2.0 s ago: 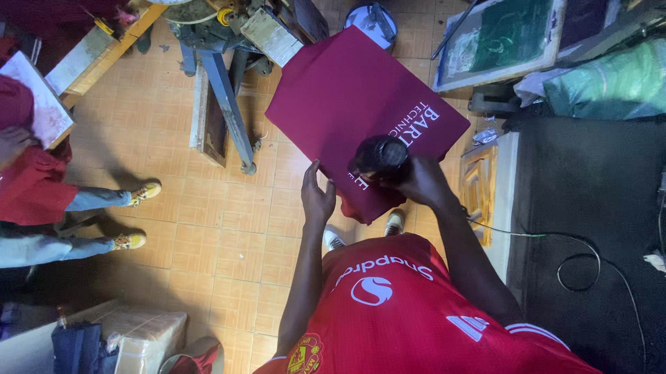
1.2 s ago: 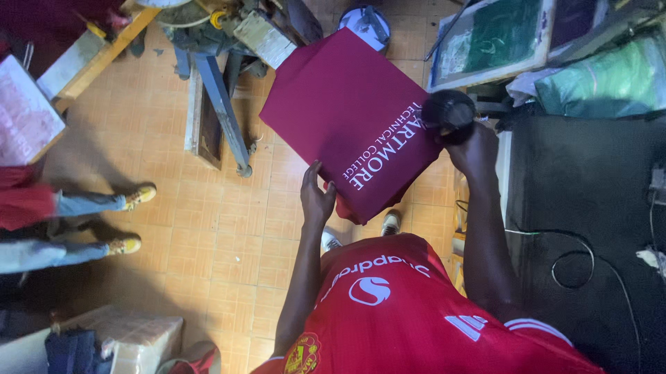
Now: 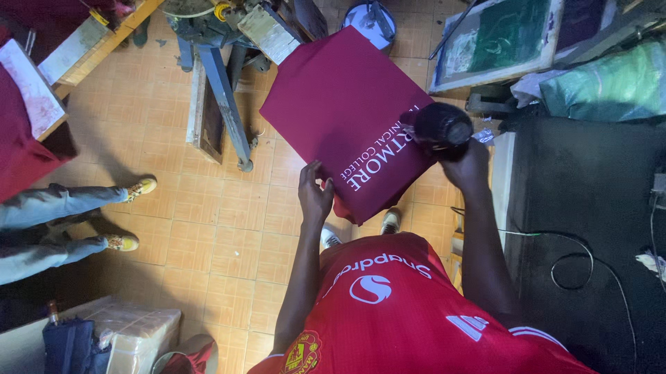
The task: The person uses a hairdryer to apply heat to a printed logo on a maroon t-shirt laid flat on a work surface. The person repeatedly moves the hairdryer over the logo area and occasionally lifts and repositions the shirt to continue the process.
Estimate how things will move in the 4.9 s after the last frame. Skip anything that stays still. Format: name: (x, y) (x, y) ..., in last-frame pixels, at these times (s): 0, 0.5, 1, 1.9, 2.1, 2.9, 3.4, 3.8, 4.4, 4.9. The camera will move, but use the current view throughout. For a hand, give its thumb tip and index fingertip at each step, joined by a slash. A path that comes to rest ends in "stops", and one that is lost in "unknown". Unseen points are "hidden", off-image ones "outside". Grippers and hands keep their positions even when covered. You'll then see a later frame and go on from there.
black hairdryer: (441, 128) (412, 174) (395, 175) (448, 123) (413, 147) (412, 169) (411, 162) (435, 141) (427, 129) (450, 104)
maroon printed t-shirt: (352, 116) (352, 116) (352, 116) (352, 116) (352, 116) (271, 175) (159, 192) (87, 177) (38, 126) (38, 126)
left hand: (330, 182)/(321, 162) (326, 179)/(320, 165) (309, 183)/(315, 178) (317, 179)/(319, 173) (316, 176)/(316, 169) (320, 181)/(320, 174) (329, 174)/(334, 170) (334, 174)/(333, 185) (326, 175)/(322, 193) (325, 176)/(321, 191)
right hand: (436, 153)/(450, 148) (409, 193)/(424, 188) (400, 195)/(413, 188) (443, 143)/(458, 147) (420, 169)/(425, 166) (398, 183)/(403, 179) (390, 193)/(391, 178) (407, 169)/(410, 163) (426, 157)/(432, 144) (444, 127)/(457, 128)

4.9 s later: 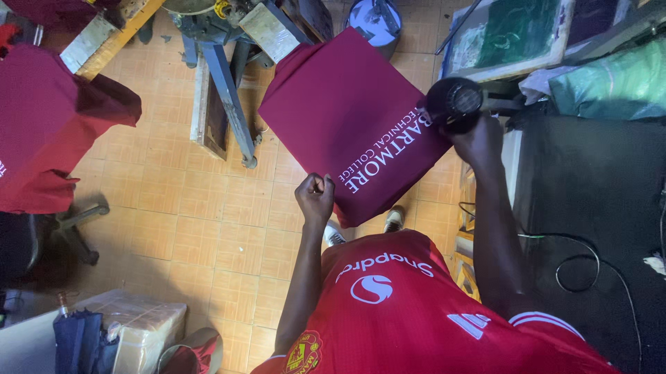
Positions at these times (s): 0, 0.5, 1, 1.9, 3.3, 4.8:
black hairdryer: (454, 104) (376, 159) (360, 174) (434, 123) (420, 156) (458, 131)
left hand: (327, 177)/(322, 192) (320, 181)/(315, 170) (312, 186)/(311, 172) (326, 184)/(323, 174) (323, 190)/(321, 180) (319, 193)/(317, 184)
right hand: (447, 127)/(460, 128) (385, 183)/(394, 177) (362, 196)/(374, 184) (434, 146)/(446, 144) (414, 180)/(433, 181) (447, 158)/(462, 156)

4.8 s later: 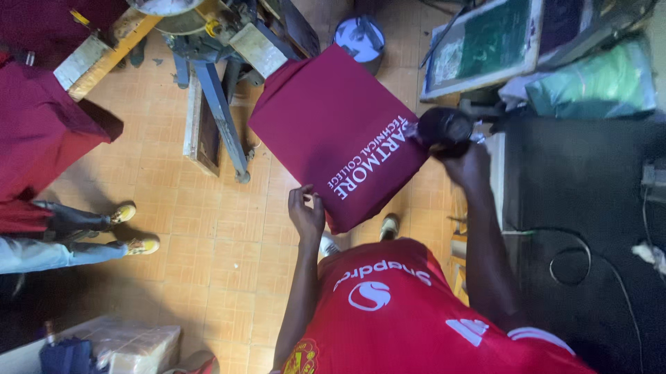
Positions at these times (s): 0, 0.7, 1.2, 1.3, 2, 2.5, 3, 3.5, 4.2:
black hairdryer: (444, 130) (353, 183) (431, 116) (436, 115) (350, 188) (393, 170) (430, 141) (370, 173) (396, 166)
maroon printed t-shirt: (336, 135) (336, 135) (336, 135) (336, 135) (336, 135) (336, 135) (336, 135) (336, 131) (276, 177)
left hand: (314, 197)/(312, 187) (311, 196)/(308, 187) (318, 201)/(315, 191) (319, 199)/(317, 190) (304, 199)/(302, 188) (316, 199)/(317, 189) (318, 191)/(320, 182) (306, 188)/(304, 177) (308, 184)/(308, 173)
right hand: (436, 155)/(449, 153) (365, 201)/(370, 186) (429, 137)/(440, 139) (435, 133)/(445, 138) (363, 205)/(372, 199) (399, 192)/(412, 187) (424, 161)/(437, 161) (383, 190)/(386, 184) (384, 197)/(392, 186)

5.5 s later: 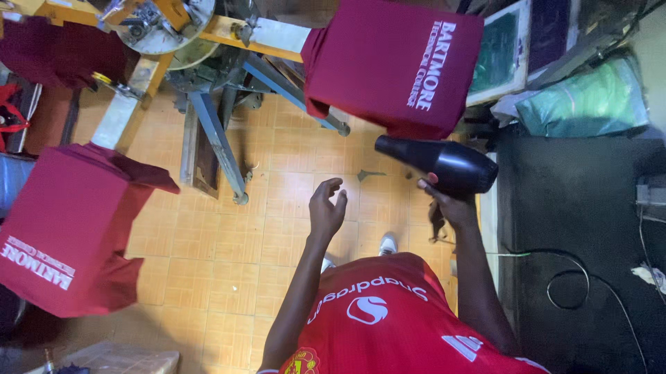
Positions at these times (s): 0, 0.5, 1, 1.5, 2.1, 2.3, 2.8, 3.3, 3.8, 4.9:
black hairdryer: (445, 166) (436, 144) (397, 147) (387, 156) (347, 190) (328, 201) (337, 210) (405, 166) (393, 177) (383, 192)
maroon printed t-shirt: (73, 226) (13, 182) stops
maroon printed t-shirt: (393, 64) (349, 131) (321, 162) (313, 166) (313, 166) (313, 166) (314, 164) (317, 166) (312, 167) (304, 177)
left hand: (342, 192)/(341, 181) (349, 208)/(337, 193) (311, 230)/(305, 218) (296, 227)/(286, 215) (287, 220)/(278, 210) (284, 218)/(279, 206) (286, 220)/(287, 211) (294, 213)/(295, 203) (296, 218)/(294, 208) (272, 227)/(271, 217)
right hand: (427, 183)/(431, 189) (420, 171)/(441, 155) (403, 165)/(411, 167) (390, 175)/(402, 176) (348, 211)/(365, 208) (325, 224)/(346, 218) (337, 231)/(356, 224) (402, 186)/(414, 190) (395, 195)/(410, 195) (382, 213)/(399, 210)

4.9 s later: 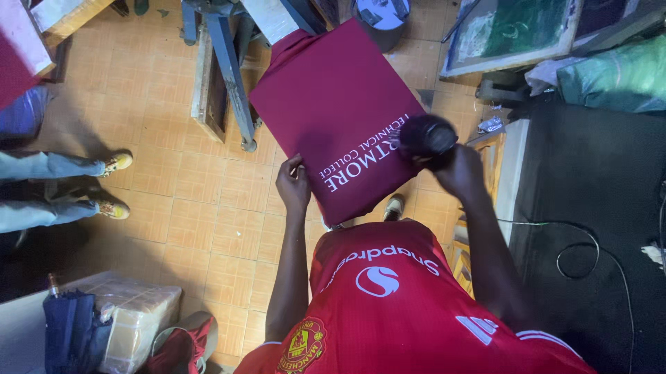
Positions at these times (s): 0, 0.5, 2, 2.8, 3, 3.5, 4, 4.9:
black hairdryer: (427, 140) (423, 148) (437, 123) (387, 134) (405, 124) (407, 143) (412, 151) (407, 153)
left hand: (300, 168)/(300, 158) (300, 180)/(296, 172) (295, 183)/(290, 176) (295, 181)/(292, 175) (296, 180)/(292, 175) (300, 175)/(298, 170) (298, 180)/(295, 175) (303, 183)/(299, 177)
right hand: (423, 162)/(440, 161) (422, 171)/(437, 172) (439, 146)/(445, 150) (381, 153)/(398, 152) (410, 144)/(423, 144) (412, 162)/(422, 161) (412, 170)/(428, 167) (412, 175)/(430, 173)

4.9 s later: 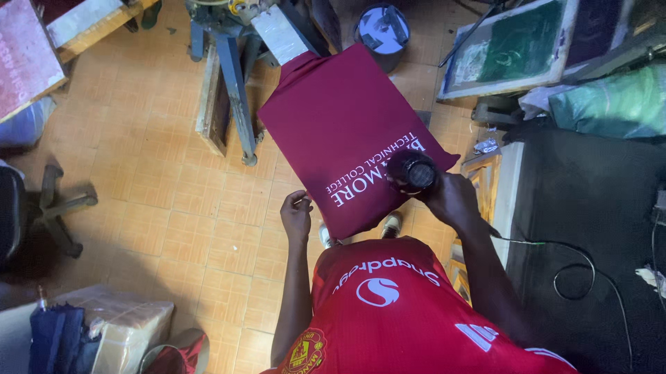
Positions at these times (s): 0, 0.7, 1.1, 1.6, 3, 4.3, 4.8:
black hairdryer: (411, 172) (433, 160) (403, 181) (435, 155) (389, 175) (371, 186) (410, 168)
left hand: (307, 199)/(303, 193) (300, 207)/(296, 199) (282, 172)/(277, 165) (279, 158)/(278, 153) (323, 177)/(319, 167) (315, 184)/(311, 175) (317, 183)/(314, 175)
right hand: (416, 194)/(433, 193) (429, 181)/(448, 181) (407, 201)/(420, 198) (433, 174)/(448, 174) (404, 193)/(409, 190) (380, 206)/(387, 194) (416, 190)/(424, 177)

